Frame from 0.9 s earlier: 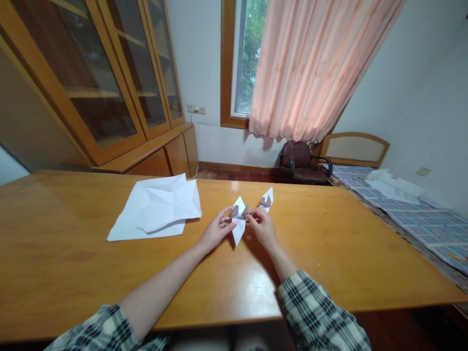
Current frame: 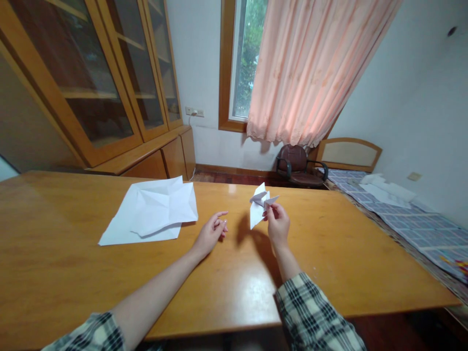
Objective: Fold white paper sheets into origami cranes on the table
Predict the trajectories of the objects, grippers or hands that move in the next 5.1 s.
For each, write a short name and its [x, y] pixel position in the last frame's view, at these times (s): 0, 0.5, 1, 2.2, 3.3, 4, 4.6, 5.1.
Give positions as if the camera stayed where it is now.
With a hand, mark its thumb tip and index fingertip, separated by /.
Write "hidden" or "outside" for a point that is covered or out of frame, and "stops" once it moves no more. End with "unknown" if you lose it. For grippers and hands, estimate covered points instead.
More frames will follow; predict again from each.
white paper crane: [259, 204] [280, 210] [275, 212] stops
white paper crane: [263, 206] [263, 206] [263, 206] [257, 206] [225, 224] [226, 226] [230, 227] [231, 227]
left hand: [227, 221]/[227, 214] [228, 223]/[228, 215] [227, 224]/[229, 217] [227, 224]/[229, 218] [224, 217]/[226, 223] [227, 220]/[231, 225] [230, 226]/[233, 230] [229, 225]/[229, 222]
right hand: [268, 206]/[265, 205] [287, 208]/[285, 208] [283, 214]/[284, 207] [258, 211]/[260, 216] [232, 228]/[230, 229] [234, 228]/[232, 231] [233, 231]/[233, 219] [238, 221]/[238, 223]

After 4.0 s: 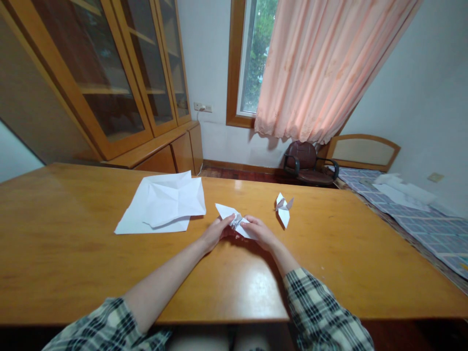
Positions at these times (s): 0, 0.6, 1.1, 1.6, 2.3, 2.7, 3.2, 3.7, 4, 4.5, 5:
left hand: [235, 215]/[239, 220] [238, 221]/[241, 225] [236, 220]/[237, 217] [230, 212]/[230, 211] [238, 220]/[235, 212] [237, 215]/[235, 215] [234, 214]/[233, 213] [241, 224]/[236, 216] [241, 222]/[241, 224] stops
right hand: [241, 223]/[239, 226] [240, 226]/[240, 214] [246, 217]/[245, 219] [250, 214]/[249, 214] [245, 219]/[243, 220] [244, 221]/[240, 221] [244, 223]/[242, 221] [244, 219]/[241, 218] [246, 216]/[244, 216] [249, 214]/[246, 217] [248, 214]/[247, 219]

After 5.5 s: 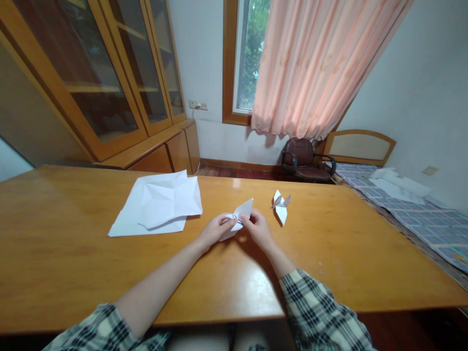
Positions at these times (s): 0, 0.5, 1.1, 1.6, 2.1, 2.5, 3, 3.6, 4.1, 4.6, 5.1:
left hand: [238, 220]/[238, 220] [238, 222]/[237, 221] [237, 221]/[239, 224] [237, 226]/[237, 232] [236, 226]/[239, 230] [236, 227]/[237, 232] [235, 221]/[233, 230] [235, 220]/[234, 228] [235, 220]/[232, 230] [230, 213]/[229, 222] [225, 210]/[222, 209]
right hand: [241, 216]/[239, 218] [238, 217]/[239, 222] [240, 216]/[239, 221] [243, 214]/[243, 218] [245, 213]/[245, 219] [244, 213]/[244, 220] [245, 211]/[245, 221] [246, 209]/[247, 219] [254, 204]/[253, 217] [253, 206]/[253, 216] [256, 203]/[256, 212]

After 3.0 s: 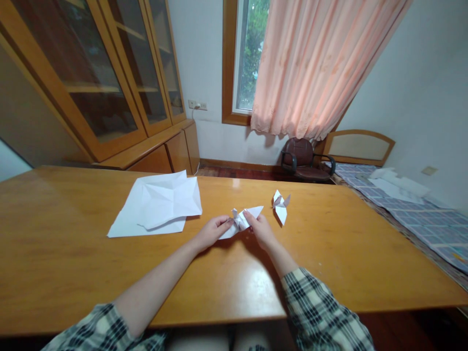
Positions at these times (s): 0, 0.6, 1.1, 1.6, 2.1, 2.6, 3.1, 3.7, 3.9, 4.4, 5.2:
white paper crane: [241, 221] [241, 221] [244, 219] [240, 216] [241, 210] [255, 201] [255, 201] [256, 200] [257, 198] stops
heavily creased white paper sheet: [173, 202] [173, 202] [173, 202] [173, 202] [173, 202] [173, 202] [173, 202] [173, 202] [159, 199] [162, 199] [199, 195]
left hand: [235, 221]/[233, 230] [234, 221]/[234, 229] [234, 221]/[231, 231] [229, 213]/[229, 223] [225, 211]/[222, 210] unknown
right hand: [244, 211]/[245, 221] [246, 209]/[246, 219] [253, 205]/[253, 217] [252, 206]/[253, 216] [256, 204]/[255, 213] [266, 206]/[266, 204] [262, 209]/[265, 208] [256, 209]/[257, 206] [255, 209]/[258, 205] [252, 210]/[256, 205] [240, 210]/[234, 215]

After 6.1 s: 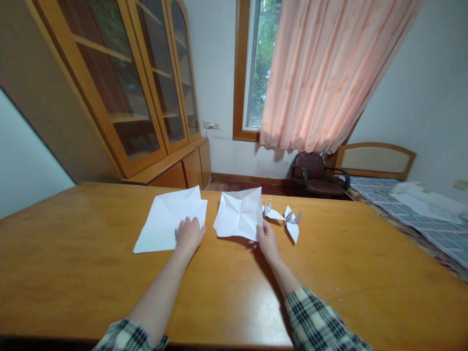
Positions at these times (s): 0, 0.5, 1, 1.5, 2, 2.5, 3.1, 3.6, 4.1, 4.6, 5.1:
heavily creased white paper sheet: [240, 214] [231, 213] [222, 201] [193, 212] [179, 213] [179, 213] [169, 211] stops
white paper square with diagonal creases: [170, 219] [174, 212] [160, 189] [170, 181] [221, 199] [245, 229] [248, 249] stops
plain white paper sheet: hidden hidden [177, 234] [177, 234] [177, 234] [177, 234] [162, 232] stops
left hand: [203, 225]/[197, 222] [182, 212]/[182, 216] [154, 202]/[156, 194] [158, 194]/[162, 180] [223, 219]/[234, 207] [244, 239]/[247, 242] [196, 224]/[193, 216] [228, 235]/[236, 230] [230, 248]/[241, 249] stops
right hand: [255, 225]/[255, 220] [249, 221]/[247, 220] [240, 213]/[238, 212] [208, 219]/[208, 219] [253, 225]/[259, 206] [269, 247]/[259, 242] [278, 247]/[269, 245] [281, 248]/[272, 247] [273, 254]/[267, 249] [274, 263]/[268, 255] [275, 266]/[265, 264]

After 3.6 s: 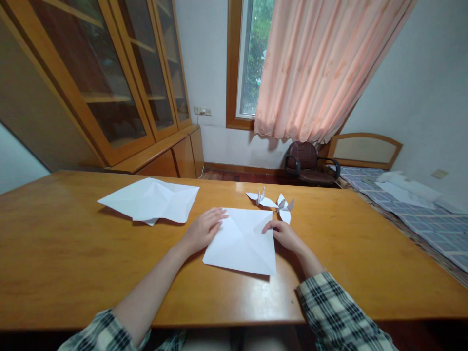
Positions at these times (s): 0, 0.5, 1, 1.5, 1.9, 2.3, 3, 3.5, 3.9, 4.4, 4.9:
white paper square with diagonal creases: [243, 237] [241, 233] [240, 234] [240, 236] [239, 230] [241, 226] [241, 223] stops
left hand: [220, 223]/[228, 218] [222, 236]/[233, 235] [221, 236]/[231, 235] [224, 236]/[232, 237] [219, 231]/[228, 231] [215, 252]/[224, 232] [220, 223]/[219, 227] [219, 217]/[213, 228] stops
right hand: [273, 233]/[264, 233] [265, 240]/[259, 235] [266, 248]/[260, 241] [266, 250]/[258, 249] [264, 241]/[266, 249] [265, 236]/[271, 248] [266, 227]/[274, 240] [266, 222]/[270, 230] [265, 224]/[270, 229] [265, 224]/[267, 223] [265, 222]/[266, 220]

